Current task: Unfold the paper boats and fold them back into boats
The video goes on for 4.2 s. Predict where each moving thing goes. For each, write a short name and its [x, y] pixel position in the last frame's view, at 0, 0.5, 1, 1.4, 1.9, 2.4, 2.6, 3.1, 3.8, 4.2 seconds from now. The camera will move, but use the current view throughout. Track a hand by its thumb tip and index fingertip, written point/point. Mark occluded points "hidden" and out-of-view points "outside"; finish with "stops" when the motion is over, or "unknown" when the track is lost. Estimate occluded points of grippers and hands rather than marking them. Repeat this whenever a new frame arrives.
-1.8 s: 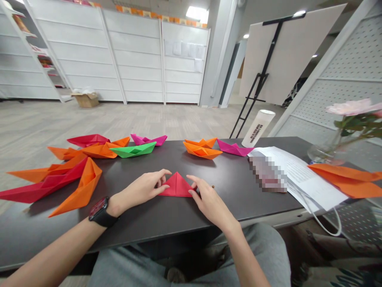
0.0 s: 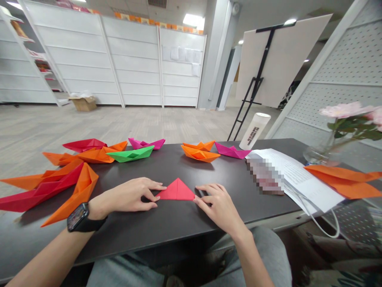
red paper boat: [177, 191] [180, 189] [180, 186] [170, 189] [167, 187] [166, 185] [167, 185] [169, 182] [173, 191] [168, 194]
left hand: [154, 204]/[159, 206] [160, 196]/[166, 193] [159, 189]/[166, 191] [156, 178]/[162, 177] [164, 180]/[159, 175] [169, 182]/[169, 184] [169, 182]/[168, 186] [167, 180]/[165, 184] [163, 184]/[169, 183] [161, 191]/[171, 190]
right hand: [196, 198]/[196, 205] [198, 196]/[199, 206] [188, 197]/[185, 185] [173, 203]/[174, 191] [171, 199]/[169, 193] [170, 199]/[168, 190] [171, 198]/[168, 181] [178, 187]/[174, 183] [186, 185]/[177, 183] [178, 194]/[169, 189]

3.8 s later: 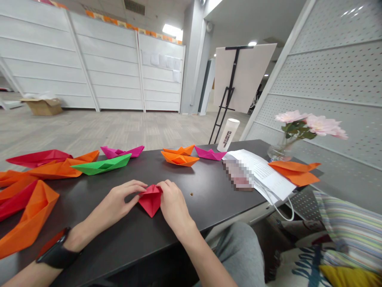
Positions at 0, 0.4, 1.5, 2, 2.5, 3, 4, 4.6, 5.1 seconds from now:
red paper boat: [151, 199] [146, 204] [148, 200] [147, 201] [149, 201] [152, 202] [144, 200] [142, 201] [141, 205]
left hand: [140, 194]/[147, 192] [138, 202]/[150, 199] [134, 222]/[149, 218] [131, 242]/[151, 217] [135, 238]/[151, 218] [138, 229]/[151, 211] [139, 191]/[136, 177] [138, 192]/[135, 178] [138, 190]/[136, 184]
right hand: [165, 192]/[155, 191] [156, 202]/[147, 198] [153, 210]/[152, 212] [151, 217]/[148, 218] [151, 220]/[145, 221] [159, 209]/[157, 210] [153, 193]/[147, 195] [153, 191]/[146, 196] [153, 197]/[150, 199]

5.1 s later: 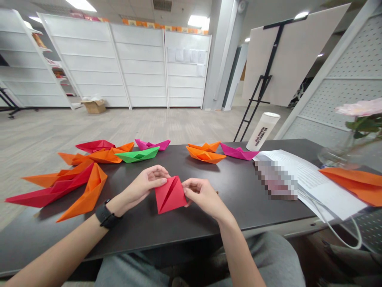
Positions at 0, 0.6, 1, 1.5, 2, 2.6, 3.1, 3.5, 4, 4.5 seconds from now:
red paper boat: [170, 195] [172, 194] [175, 187] [178, 183] [180, 174] [181, 171] [178, 174] [179, 175] [178, 169] [179, 179]
left hand: [167, 181]/[165, 176] [166, 179]/[166, 177] [166, 176]/[165, 177] [165, 175]/[162, 175] [161, 168]/[159, 163] [166, 174]/[160, 173] [169, 178]/[164, 174] [170, 176]/[166, 175] [161, 165]/[162, 174] [167, 181]/[164, 167]
right hand: [181, 190]/[178, 191] [188, 185]/[183, 184] [192, 177]/[189, 176] [193, 173]/[192, 174] [195, 172]/[195, 170] [195, 173]/[196, 169] [193, 174]/[203, 179] [187, 177]/[191, 175] [204, 167]/[199, 172] [199, 182]/[196, 168]

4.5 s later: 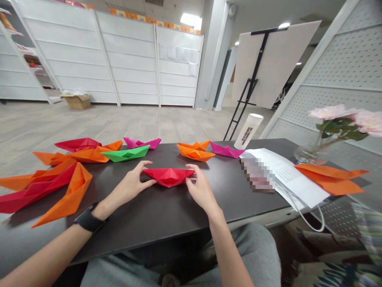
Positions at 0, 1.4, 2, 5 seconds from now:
red paper boat: [169, 177] [185, 186] [223, 156] [229, 159]
left hand: [157, 180]/[154, 165] [160, 184]/[163, 168] [160, 182]/[162, 167] unknown
right hand: [189, 179]/[186, 166] [202, 189]/[192, 189] [226, 155]/[227, 152] unknown

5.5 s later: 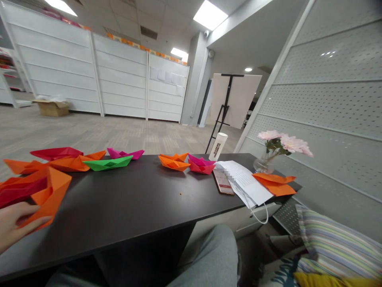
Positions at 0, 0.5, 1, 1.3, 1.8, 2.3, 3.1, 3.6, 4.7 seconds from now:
orange paper boat: hidden [139, 162] [143, 168] [142, 174] [151, 184] [145, 165] [142, 175] [140, 180] [139, 183]

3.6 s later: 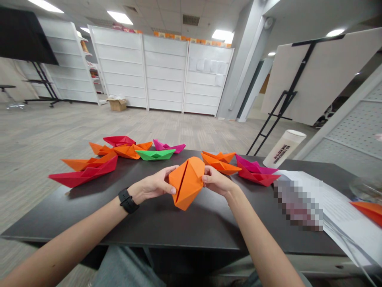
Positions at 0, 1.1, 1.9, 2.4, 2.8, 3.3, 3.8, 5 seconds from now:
orange paper boat: [187, 183] [185, 187] [186, 162] [198, 174] [195, 177] [185, 156] [184, 168] [182, 179]
left hand: [177, 193]/[188, 172] [177, 188]/[182, 180] [167, 156]/[161, 152] [172, 161]/[167, 156] [174, 178]/[179, 167] [152, 150]/[152, 139] [175, 179]/[180, 164] [156, 152]/[157, 145]
right hand: [201, 180]/[195, 177] [199, 175]/[190, 170] [205, 161]/[205, 150] [202, 157]/[203, 149] unknown

